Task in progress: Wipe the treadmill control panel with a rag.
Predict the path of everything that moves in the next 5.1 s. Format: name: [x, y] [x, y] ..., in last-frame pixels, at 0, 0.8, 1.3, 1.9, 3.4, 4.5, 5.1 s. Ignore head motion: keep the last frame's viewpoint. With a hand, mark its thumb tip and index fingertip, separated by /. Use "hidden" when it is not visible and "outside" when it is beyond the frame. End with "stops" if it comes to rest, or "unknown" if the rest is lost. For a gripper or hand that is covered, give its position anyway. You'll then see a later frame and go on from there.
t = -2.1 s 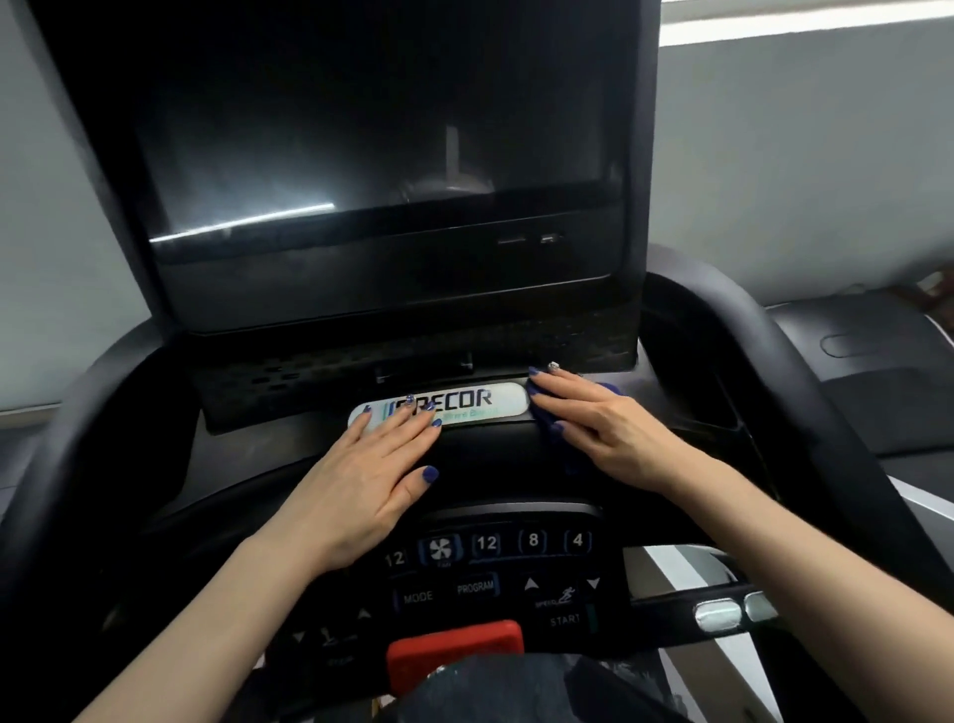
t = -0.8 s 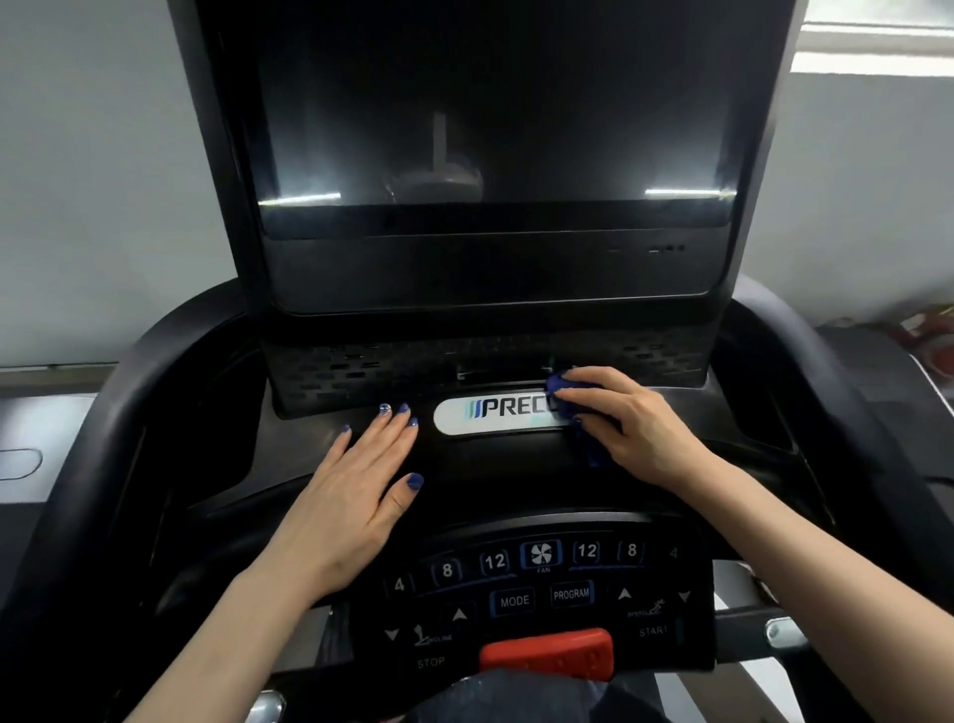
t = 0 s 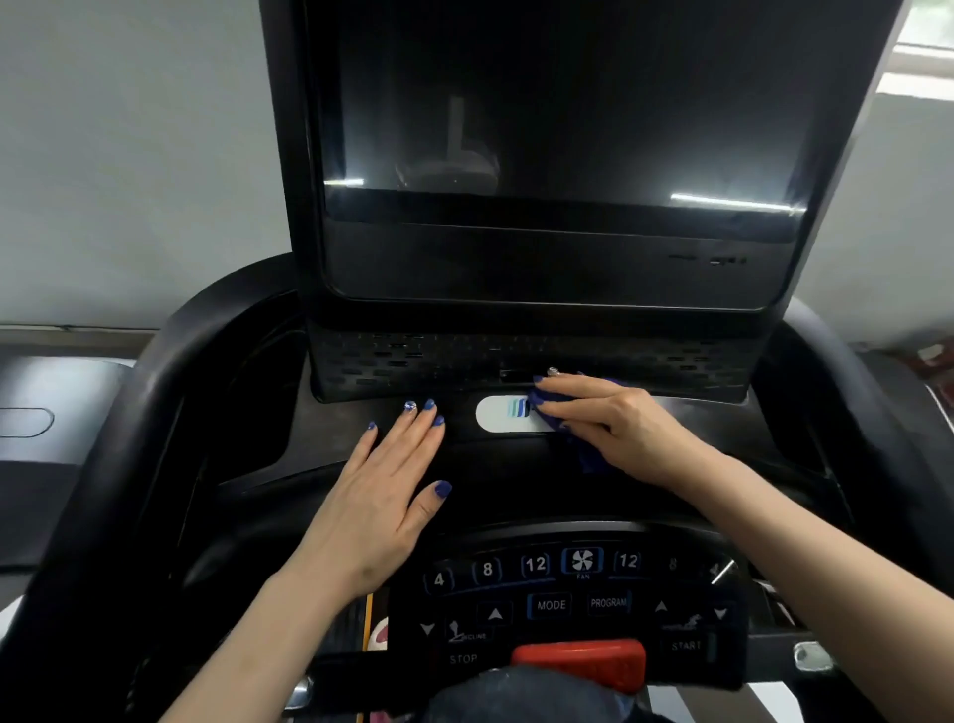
blue cleaning rag: [572, 425] [470, 435] [418, 436] [331, 441] [315, 474] [442, 598] [413, 634]
left hand: [448, 480]/[440, 416] [371, 503]/[365, 438] [313, 523]/[309, 459] [261, 548]/[265, 491] [238, 597]/[236, 525] [293, 670]/[300, 569] [353, 631]/[383, 557]
right hand: [565, 419]/[540, 400] [452, 438]/[423, 421] [404, 431]/[378, 423] [317, 435]/[292, 416] [298, 473]/[269, 469] [461, 580]/[441, 516] [414, 654]/[431, 604]

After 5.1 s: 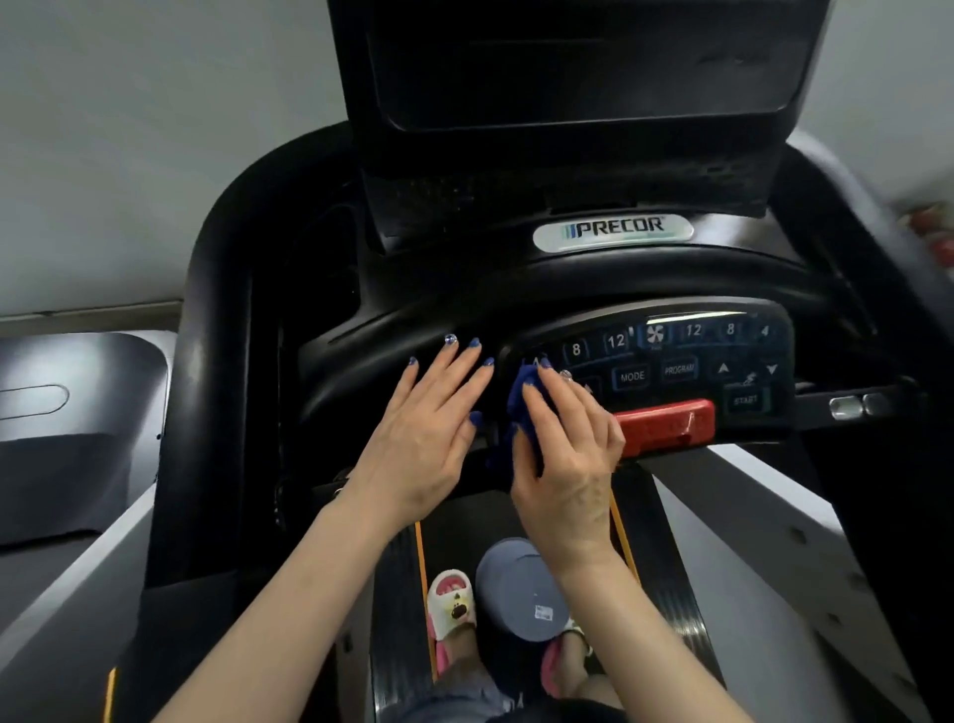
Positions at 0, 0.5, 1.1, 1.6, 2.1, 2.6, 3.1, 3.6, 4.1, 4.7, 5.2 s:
blue cleaning rag: [522, 408] [510, 397] [390, 379] [319, 384] [402, 337] [594, 464] [529, 454] [520, 442] [530, 439] [518, 415] [518, 389]
left hand: [470, 413]/[482, 355] [433, 411]/[448, 353] [279, 435]/[287, 380] [246, 449]/[250, 391] [356, 429]/[364, 368] [493, 409]/[492, 346] [496, 397]/[494, 329] [497, 397]/[495, 330] [483, 386]/[496, 330] [461, 393]/[496, 329] [458, 390]/[492, 334]
right hand: [527, 423]/[533, 383] [521, 398]/[517, 377] [391, 393]/[379, 328] [329, 408]/[283, 348] [415, 354]/[405, 294] [611, 477]/[610, 433] [503, 470]/[527, 431] [525, 446]/[523, 443] [530, 431]/[525, 435] [527, 412]/[524, 413] [504, 400]/[514, 382]

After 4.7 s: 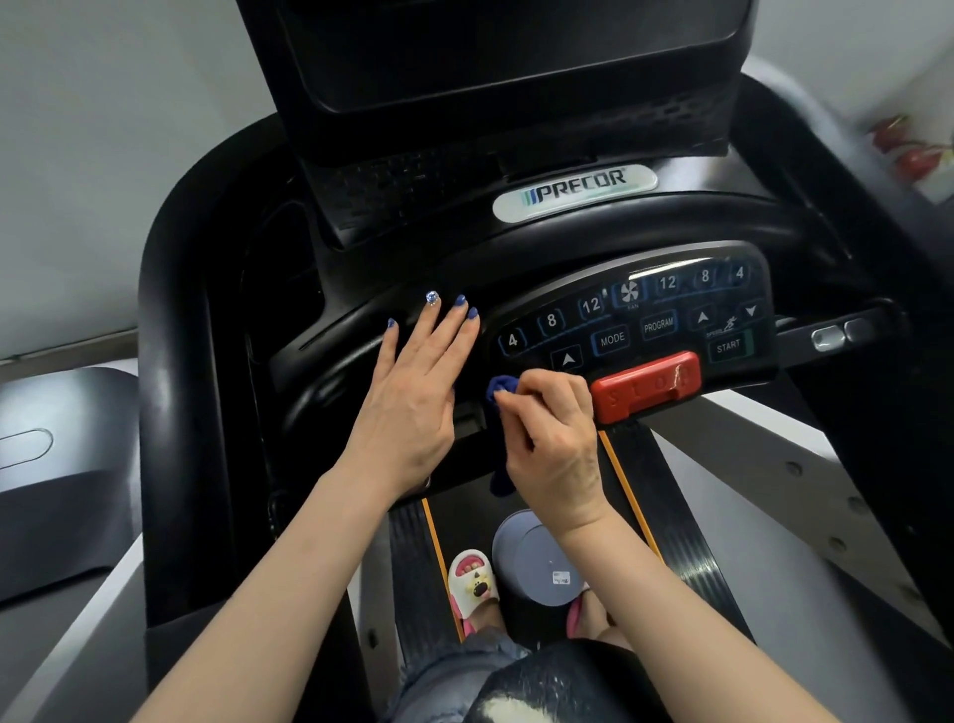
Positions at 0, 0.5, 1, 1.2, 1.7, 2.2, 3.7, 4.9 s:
blue cleaning rag: [501, 395] [497, 369] [493, 330] [500, 329] [515, 329] [516, 367] [559, 414] [513, 331]
left hand: [441, 381]/[466, 311] [436, 379]/[463, 316] [432, 387]/[463, 321] [433, 388]/[464, 322] [462, 378]/[466, 316] [483, 385]/[470, 312] stops
right hand: [509, 391]/[507, 392] [484, 382]/[492, 363] [498, 334]/[494, 332] [510, 328]/[507, 324] [522, 325]/[521, 324] [525, 366]/[520, 366] [570, 411]/[565, 411] [519, 338]/[513, 327]

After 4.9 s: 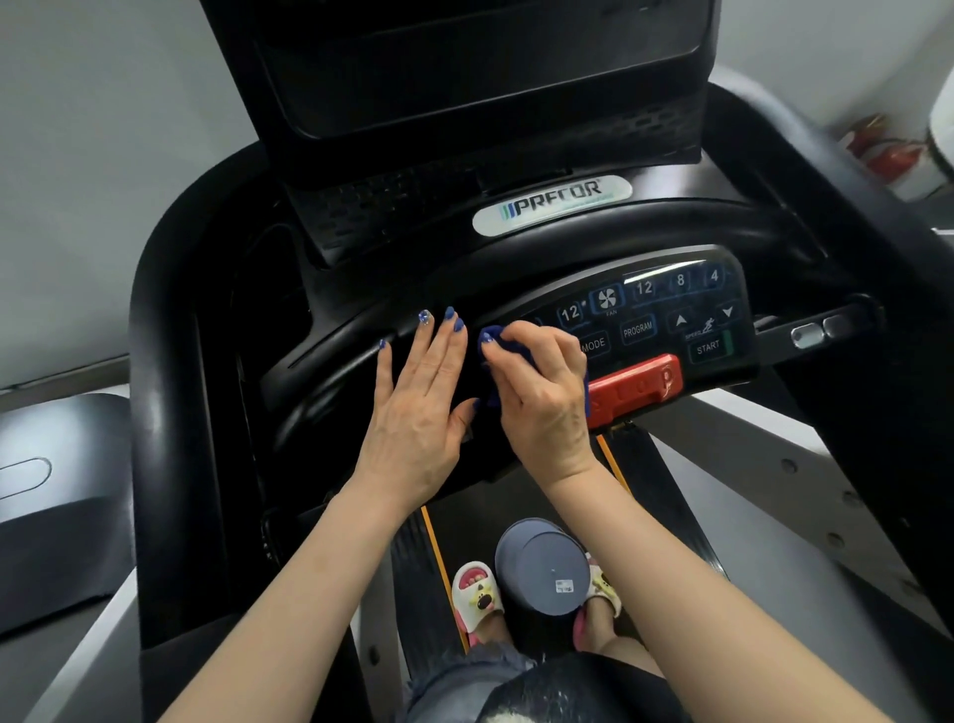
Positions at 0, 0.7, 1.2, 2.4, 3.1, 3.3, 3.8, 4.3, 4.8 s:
blue cleaning rag: [495, 341] [511, 331] [486, 318] [544, 340] [553, 366] [556, 376] [567, 418] [546, 356] [543, 321]
left hand: [468, 398]/[454, 322] [470, 396]/[457, 323] [469, 398]/[455, 324] [476, 399]/[466, 326] [476, 401]/[474, 332] [474, 400]/[473, 333] [475, 400]/[473, 332] [485, 393]/[481, 322] [486, 393]/[480, 322]
right hand: [501, 348]/[494, 337] [500, 355]/[497, 321] [500, 322]/[490, 322] [555, 342]/[554, 338] [574, 373]/[562, 380] [577, 383]/[568, 398] [590, 419]/[578, 426] [540, 375]/[550, 351] [542, 325]/[547, 319]

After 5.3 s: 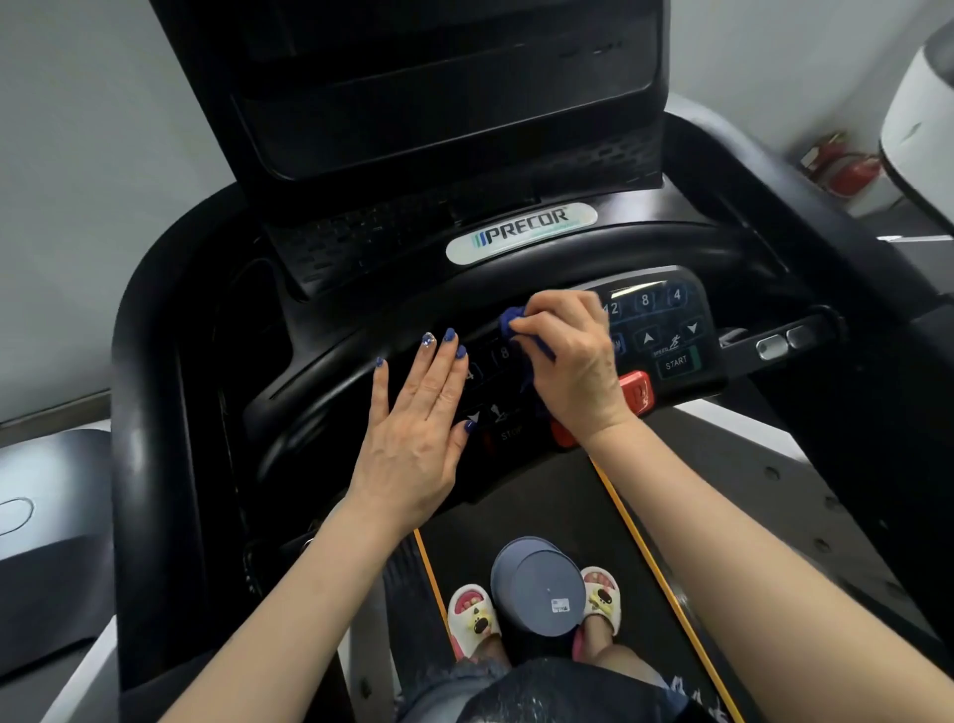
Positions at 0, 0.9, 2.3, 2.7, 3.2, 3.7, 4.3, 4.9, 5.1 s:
blue cleaning rag: [514, 325] [529, 329] [530, 360] [552, 373] [559, 378] [587, 364] [549, 404] [567, 414] [570, 413]
left hand: [463, 416]/[454, 347] [492, 420]/[465, 347] [501, 418]/[465, 347] [500, 417]/[464, 347] [501, 416]/[464, 346] [499, 416]/[465, 346] [513, 405]/[484, 332] stops
right hand: [522, 324]/[520, 321] [539, 327]/[530, 317] [537, 361]/[537, 365] [566, 366]/[566, 377] [572, 388]/[567, 396] [608, 350]/[594, 357] [552, 414]/[555, 401] [577, 421]/[573, 420] [578, 421]/[574, 419]

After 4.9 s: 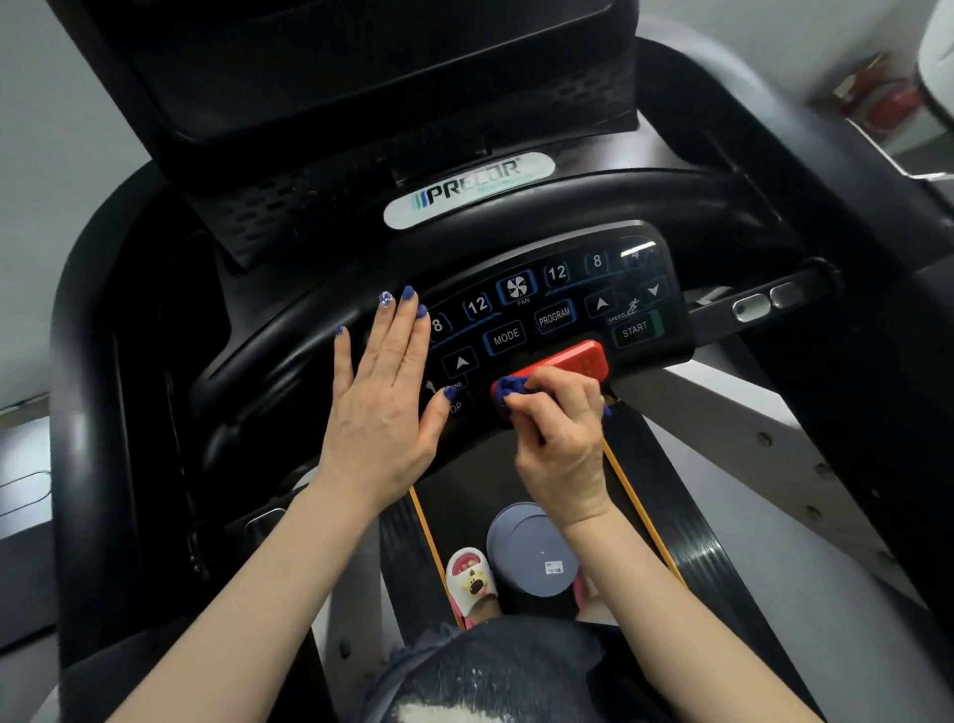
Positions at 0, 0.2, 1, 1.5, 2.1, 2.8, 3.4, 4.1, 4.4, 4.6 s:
blue cleaning rag: [511, 389] [514, 388] [573, 350] [595, 371] [489, 344] [476, 334] [461, 309] [472, 275] [491, 279] [505, 282]
left hand: [445, 382]/[415, 305] [447, 380]/[416, 304] [458, 374]/[416, 304] [454, 375]/[415, 305] [435, 373]/[396, 302] [434, 374]/[397, 302] [435, 375]/[398, 304] [450, 368]/[414, 295] stops
right hand: [522, 396]/[517, 395] [523, 396]/[518, 394] [593, 345]/[583, 343] [610, 369]/[606, 366] [495, 346]/[492, 336] [484, 326]/[487, 327] [464, 296]/[467, 300] [475, 264]/[475, 268] [483, 257]/[493, 263] [499, 267]/[509, 267]

